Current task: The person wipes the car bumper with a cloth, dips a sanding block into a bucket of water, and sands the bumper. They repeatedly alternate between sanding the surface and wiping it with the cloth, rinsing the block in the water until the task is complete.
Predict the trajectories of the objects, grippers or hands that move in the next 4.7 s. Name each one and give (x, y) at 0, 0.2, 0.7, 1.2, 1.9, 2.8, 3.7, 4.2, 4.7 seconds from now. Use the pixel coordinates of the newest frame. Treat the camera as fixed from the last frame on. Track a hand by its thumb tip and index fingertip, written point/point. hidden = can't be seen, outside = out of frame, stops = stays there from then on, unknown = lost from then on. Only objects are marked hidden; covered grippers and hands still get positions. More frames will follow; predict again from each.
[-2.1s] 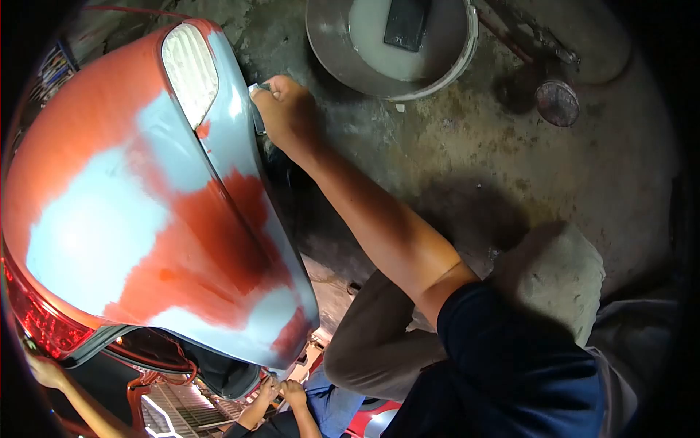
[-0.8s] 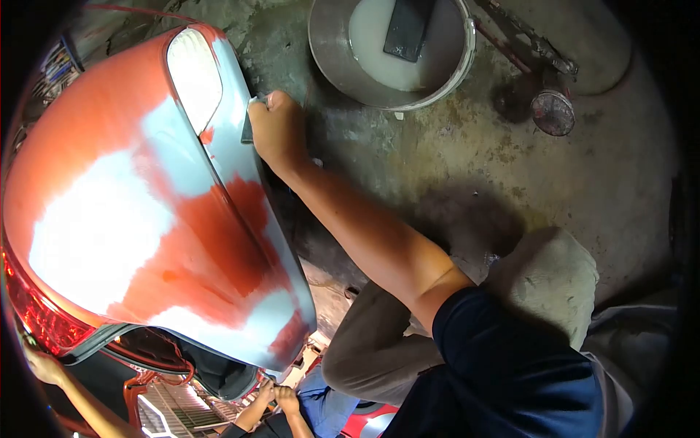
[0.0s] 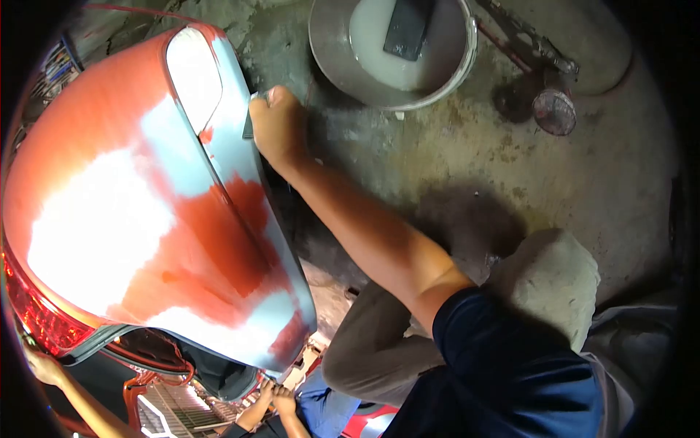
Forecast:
light green cloth: hidden hidden (38, 132) (259, 106) (383, 315) (350, 301) (357, 297) (359, 302) (354, 280)
small sandpaper-wrapped sanding block: (250, 116) (263, 96) (420, 40) (399, 51) (405, 158) (350, 254) (333, 244) (335, 254) (333, 224)
right hand: (263, 95)/(268, 106) (272, 80)/(275, 86) (409, 37)/(420, 40) (388, 46)/(401, 48) (379, 144)/(397, 138) (344, 249)/(330, 218) (326, 230)/(324, 214) (322, 250)/(337, 245) (347, 217)/(352, 219)

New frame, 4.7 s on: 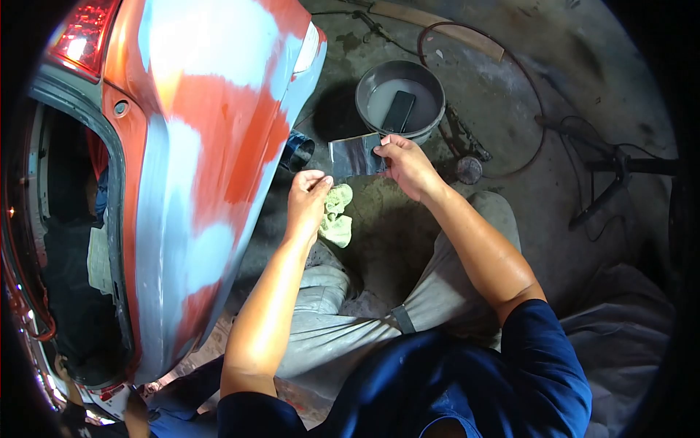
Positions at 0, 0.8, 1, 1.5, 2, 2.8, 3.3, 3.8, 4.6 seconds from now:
light green cloth: (336, 216) (344, 225) (341, 230) (345, 228) (348, 232) (329, 205) hidden hidden hidden
small sandpaper-wrapped sanding block: (357, 155) (357, 180) (356, 186) (367, 177) (357, 185) (388, 155) (359, 154) (328, 90) (320, 79)
left hand: (327, 175)/(328, 178) (350, 186)/(351, 197) (350, 187)/(353, 198) (352, 195)/(350, 191) (360, 198)/(353, 203) (328, 177)/(329, 149) unknown
right hand: (375, 147)/(378, 149) (362, 174)/(360, 167) (360, 179)/(358, 172) (365, 170)/(371, 174) (356, 175)/(360, 175) (383, 151)/(385, 148) (354, 156)/(356, 151) (327, 86)/(320, 88) (321, 77)/(313, 78)

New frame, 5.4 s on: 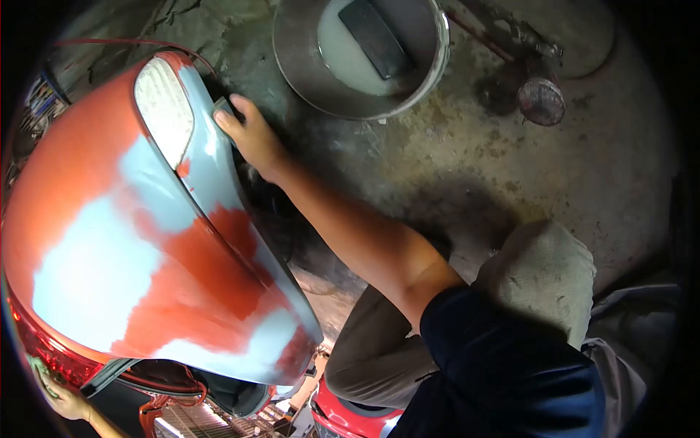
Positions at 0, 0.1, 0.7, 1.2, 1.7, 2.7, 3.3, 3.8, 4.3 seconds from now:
small sandpaper-wrapped sanding block: (224, 111) (221, 106) (231, 117) (232, 125) (240, 103) (250, 61) hidden hidden hidden
right hand: (220, 118)/(230, 107) (219, 114)/(221, 110) (221, 118)/(222, 127) (223, 128)/(229, 118) (231, 108)/(237, 95) (251, 84)/(255, 36) (386, 50)/(391, 44) (387, 22)/(392, 16) (356, 70)/(358, 52)

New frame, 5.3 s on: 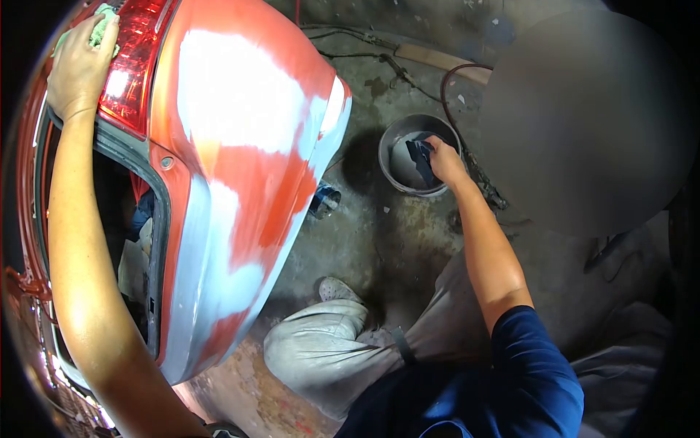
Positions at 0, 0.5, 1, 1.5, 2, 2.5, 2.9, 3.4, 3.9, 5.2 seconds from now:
light green cloth: (102, 27) (101, 26) (231, 245) (356, 354) (368, 339) (383, 349) (223, 389) (165, 384) (183, 335) (195, 355)
small sandpaper-wrapped sanding block: (421, 157) (408, 177) hidden hidden hidden hidden hidden hidden hidden hidden
grey water bucket: (420, 155) (420, 155) (419, 157) (417, 159) (408, 221) (422, 274) (418, 284) (390, 321) (392, 311) (392, 311)
right hand: (433, 151)/(426, 142) (418, 171)/(413, 165) unknown

